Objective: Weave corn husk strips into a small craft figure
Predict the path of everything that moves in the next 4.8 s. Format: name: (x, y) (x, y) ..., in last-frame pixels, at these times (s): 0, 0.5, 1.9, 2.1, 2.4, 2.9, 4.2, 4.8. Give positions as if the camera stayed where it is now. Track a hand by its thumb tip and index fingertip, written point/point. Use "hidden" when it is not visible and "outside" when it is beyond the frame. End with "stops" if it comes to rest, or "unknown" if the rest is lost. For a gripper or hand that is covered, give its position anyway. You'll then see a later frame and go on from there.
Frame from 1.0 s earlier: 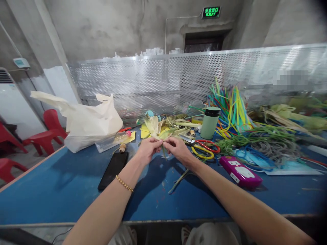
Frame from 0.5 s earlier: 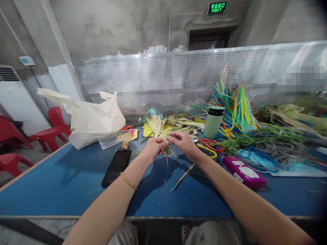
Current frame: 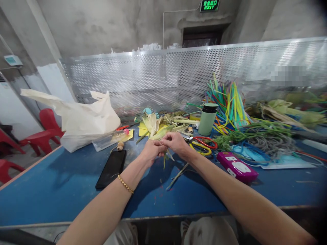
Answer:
small woven corn husk figure: (165, 149) (160, 143) (151, 155) stops
long corn husk bundle: (169, 130) (169, 130) (169, 130) (166, 132) (174, 133) (173, 133) (176, 131) (179, 127)
narrow yellow-green husk leaf: hidden hidden hidden hidden hidden hidden (179, 112) (156, 129)
left hand: (171, 149)/(167, 150) (162, 136)/(158, 138) (155, 153)/(151, 152) (155, 151)/(149, 151) (152, 145)/(147, 141) (153, 143)/(151, 144) (154, 141)/(155, 143) (157, 132)/(155, 135)
right hand: (161, 143)/(163, 144) (162, 137)/(166, 145) (189, 132)/(189, 134) (191, 128)/(190, 129) (192, 117)/(191, 117) (196, 127)/(195, 125) (180, 118)/(180, 120) (167, 124)/(164, 124)

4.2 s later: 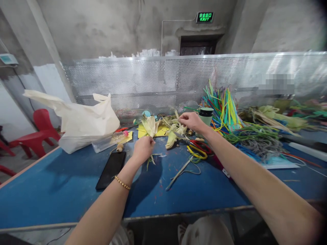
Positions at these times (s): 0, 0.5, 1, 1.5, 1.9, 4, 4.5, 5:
fan-shaped corn husk bundle: (150, 126) (150, 126) (150, 126) (150, 126) (149, 125) (159, 111) (144, 124) (162, 127)
narrow yellow-green husk leaf: (177, 116) (156, 131) (130, 131) hidden hidden hidden (129, 137) (129, 137)
left hand: (153, 142)/(154, 145) (157, 133)/(155, 137) (136, 136)/(137, 135) unknown
right hand: (178, 121)/(178, 123) (166, 126)/(163, 126) (178, 141)/(172, 138) (163, 132)/(159, 130) (148, 140)/(149, 143) (162, 128)/(165, 117) (157, 141)/(155, 124) (164, 130)/(168, 135)

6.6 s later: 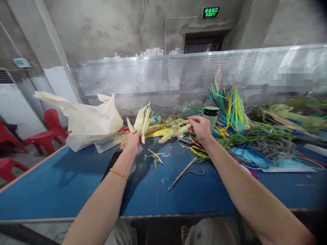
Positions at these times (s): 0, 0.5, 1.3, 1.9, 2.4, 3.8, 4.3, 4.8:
fan-shaped corn husk bundle: (143, 121) (135, 125) (136, 130) stops
long corn husk bundle: (175, 132) (177, 132) (163, 125) (170, 124) (167, 123) (168, 126) (143, 115) (137, 127)
pale corn husk strip: hidden hidden hidden hidden hidden (185, 113) (189, 116) (192, 120)
left hand: (144, 131)/(143, 131) (135, 135)/(130, 131) unknown
right hand: (189, 119)/(188, 119) (170, 136)/(168, 133) (179, 126)/(175, 122) (172, 122)/(176, 124) (174, 122)/(178, 128) (172, 128)/(176, 129) unknown

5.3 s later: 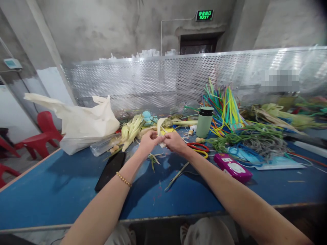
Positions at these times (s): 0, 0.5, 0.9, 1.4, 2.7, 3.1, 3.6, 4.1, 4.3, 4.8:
pale corn husk strip: (161, 128) (156, 138) (159, 145) (160, 148) (154, 146) (151, 147) (138, 143) (147, 141) (150, 141) (150, 139)
wide corn husk offcut: hidden hidden hidden hidden hidden hidden (194, 150) (182, 134) hidden hidden
left hand: (161, 135)/(159, 136) (155, 137)/(154, 140) (155, 136)/(153, 140) (160, 138)/(158, 142) (157, 137)/(154, 139) (150, 136)/(150, 137) (131, 133)/(132, 133) (145, 133)/(144, 134) stops
right hand: (161, 139)/(166, 144) (156, 142)/(161, 145) (156, 142)/(162, 144) (157, 137)/(162, 139) (157, 137)/(157, 138) (160, 134)/(158, 138) (176, 127)/(177, 134) (183, 126)/(184, 125) (163, 133)/(164, 137) (154, 146)/(155, 145)

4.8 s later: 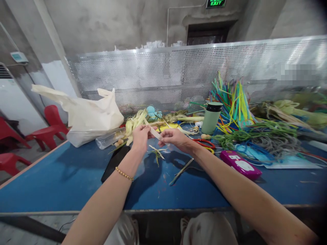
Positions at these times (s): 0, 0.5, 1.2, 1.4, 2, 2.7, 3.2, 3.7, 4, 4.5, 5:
pale corn husk strip: (155, 133) (158, 132) (164, 131) (164, 131) (164, 129) (156, 127) (154, 127) (153, 127) (155, 128) stops
yellow-handled scissors: hidden hidden hidden hidden hidden (197, 148) (194, 136) (178, 141) (175, 142) (185, 136) (197, 140)
left hand: (150, 126)/(151, 127) (148, 129)/(147, 128) (165, 133)/(167, 135) (164, 132)/(164, 133) (166, 130)/(164, 133) (161, 129)/(160, 130) (159, 129)/(158, 130) (155, 128)/(152, 131) (158, 129)/(156, 130) (159, 128)/(157, 129) (161, 125)/(158, 128)
right hand: (160, 140)/(160, 140) (166, 134)/(168, 137) (164, 133)/(166, 136) (164, 131)/(167, 134) (164, 128)/(167, 131) (205, 148)/(195, 142) (192, 140)/(188, 133) (168, 144)/(168, 138) (163, 143)/(167, 141) (180, 133)/(183, 131) (193, 132)/(191, 131)

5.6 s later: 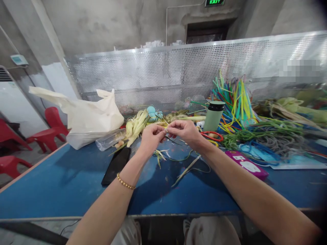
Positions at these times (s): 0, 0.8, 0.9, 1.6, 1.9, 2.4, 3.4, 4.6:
pale corn husk strip: (166, 129) (169, 129) (169, 129) (165, 128) (163, 137) (163, 128) (166, 130) (164, 129)
left hand: (169, 131)/(167, 133) (170, 133)/(169, 133) (171, 133)/(169, 133) (168, 131)/(166, 132) (159, 122)/(156, 125) (167, 129)/(166, 133) (169, 132)/(168, 134) (168, 132)/(165, 136)
right hand: (166, 129)/(168, 131) (169, 132)/(171, 134) (168, 132)/(171, 135) (164, 129)/(167, 132) (170, 125)/(172, 128) (167, 131)/(167, 135) (167, 131)/(168, 134) (167, 133)/(166, 137)

